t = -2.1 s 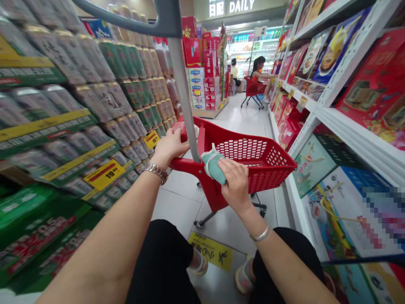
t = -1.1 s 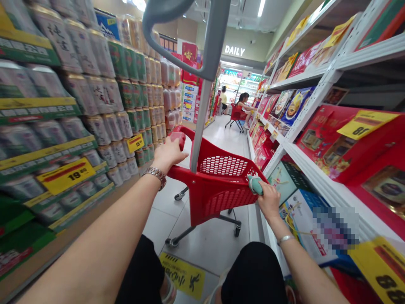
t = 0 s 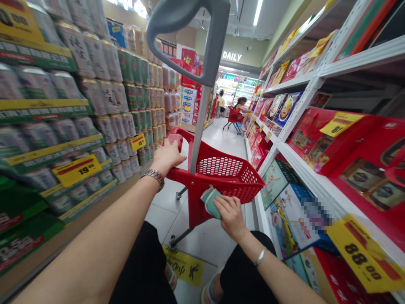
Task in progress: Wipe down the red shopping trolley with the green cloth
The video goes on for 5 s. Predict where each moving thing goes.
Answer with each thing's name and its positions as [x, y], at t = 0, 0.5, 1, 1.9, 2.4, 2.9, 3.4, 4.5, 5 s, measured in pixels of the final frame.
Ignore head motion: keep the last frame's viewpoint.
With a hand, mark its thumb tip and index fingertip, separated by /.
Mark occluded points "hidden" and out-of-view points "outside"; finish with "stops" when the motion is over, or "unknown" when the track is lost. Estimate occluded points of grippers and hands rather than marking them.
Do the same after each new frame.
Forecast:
red shopping trolley: [211, 176] [216, 183] [215, 184] [217, 185] [217, 184] [209, 191] hidden [189, 193] [194, 197]
green cloth: [212, 202] [198, 181] [232, 187] [206, 176] [218, 180] [214, 195] [230, 209] [189, 207] [226, 203]
left hand: [186, 156]/[176, 144] [187, 157]/[179, 146] [187, 155]/[181, 146] [163, 151]/[158, 145] [197, 196]/[195, 201] [183, 212]/[183, 210] unknown
right hand: [221, 207]/[211, 201] [209, 192]/[198, 179] [242, 198]/[233, 185] [214, 184]/[209, 172] [227, 190]/[219, 179] [223, 206]/[214, 192] [241, 221]/[231, 206] [200, 219]/[190, 207] [237, 216]/[226, 202]

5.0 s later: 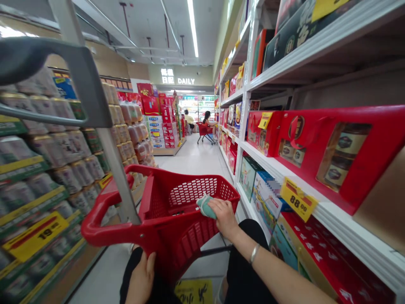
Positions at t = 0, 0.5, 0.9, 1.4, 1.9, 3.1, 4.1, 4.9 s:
green cloth: [206, 206] [190, 207] [173, 216] [218, 204] [227, 199] [198, 211] [201, 207] [149, 243]
right hand: [218, 213]/[206, 204] [203, 215]/[189, 202] [188, 223]/[173, 213] [230, 211]/[219, 202] [236, 204]/[227, 196] [212, 220]/[198, 210] [212, 212]/[202, 201] [153, 256]/[144, 256]

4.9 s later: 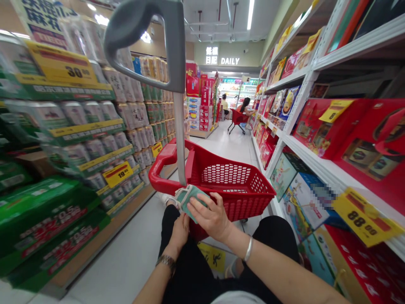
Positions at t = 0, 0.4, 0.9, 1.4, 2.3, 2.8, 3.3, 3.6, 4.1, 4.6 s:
red shopping trolley: [214, 186] [214, 186] [212, 184] [208, 187] [208, 185] [209, 188] [210, 188] [210, 187] [207, 186] [205, 184]
green cloth: [191, 201] [197, 215] [196, 199] [234, 196] [277, 194] [220, 175] [196, 185] [202, 186] [227, 190] [258, 190]
right hand: [193, 211]/[187, 209] [201, 223]/[194, 218] [202, 206]/[195, 203] [245, 205]/[234, 195] [284, 204]/[278, 193] [227, 185]/[222, 172] [203, 194]/[195, 181] [208, 195]/[202, 182] [235, 198]/[226, 185] [266, 199]/[257, 186]

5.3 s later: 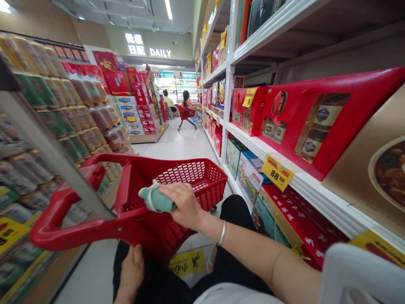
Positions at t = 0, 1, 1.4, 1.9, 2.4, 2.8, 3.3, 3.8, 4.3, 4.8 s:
red shopping trolley: [155, 198] [164, 198] [168, 197] [174, 190] [174, 192] [173, 193] [177, 184] [178, 183] [169, 186] [164, 186]
green cloth: [156, 198] [203, 187] [223, 177] [147, 216] [167, 202] [203, 183] [153, 220] [192, 192] [212, 185] [165, 215]
right hand: [169, 203]/[156, 193] [213, 192]/[202, 185] [230, 182]/[223, 175] [164, 217]/[143, 216] [181, 202]/[165, 197] [212, 188]/[202, 179] [172, 221]/[154, 220] [206, 194]/[190, 189] [220, 190]/[211, 179] [181, 217]/[164, 213]

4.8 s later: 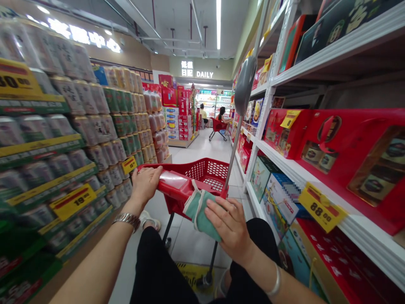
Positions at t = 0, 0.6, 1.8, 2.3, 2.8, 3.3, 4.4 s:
green cloth: [203, 214] [241, 192] [231, 182] [256, 181] [271, 197] [220, 186] [210, 190]
left hand: [159, 169]/[162, 177] [170, 175]/[173, 180] [184, 184]/[186, 183] [185, 187]/[187, 185] [182, 189]/[182, 180] [164, 191]/[173, 184] [166, 193]/[175, 187]
right hand: [215, 220]/[202, 211] [254, 201]/[242, 186] [243, 192]/[232, 181] [265, 190]/[256, 178] [267, 200]/[271, 196] [228, 194]/[220, 180] [225, 200]/[209, 189]

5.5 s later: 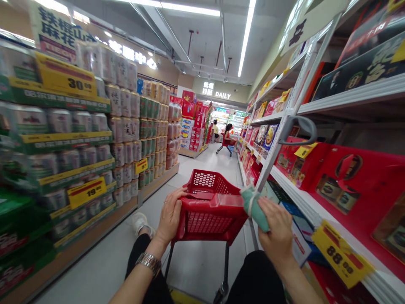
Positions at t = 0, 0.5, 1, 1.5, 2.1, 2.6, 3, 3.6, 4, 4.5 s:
red shopping trolley: [208, 205] [210, 203] [208, 203] [211, 202] [217, 202] [213, 204] [214, 202] [211, 196] [216, 195] [217, 192]
green cloth: [254, 207] [185, 209] [226, 208] [273, 208] [193, 200] [242, 204] [273, 207] [245, 196] [249, 192] [260, 199]
left hand: [179, 201]/[187, 196] [171, 201]/[179, 194] [170, 197]/[176, 193] [169, 194]/[175, 190] [171, 193]/[177, 190] [172, 193]/[177, 190] [173, 188]/[177, 188] [175, 179]/[177, 179] [244, 196]/[239, 184] [223, 189]/[222, 187]
right hand: [265, 219]/[257, 202] [189, 218]/[184, 211] [236, 218]/[225, 210] [285, 221]/[273, 204] [197, 213]/[191, 205] [251, 215]/[241, 203] [282, 220]/[272, 202] [254, 208]/[244, 194] [258, 204]/[249, 191] [264, 209]/[259, 197]

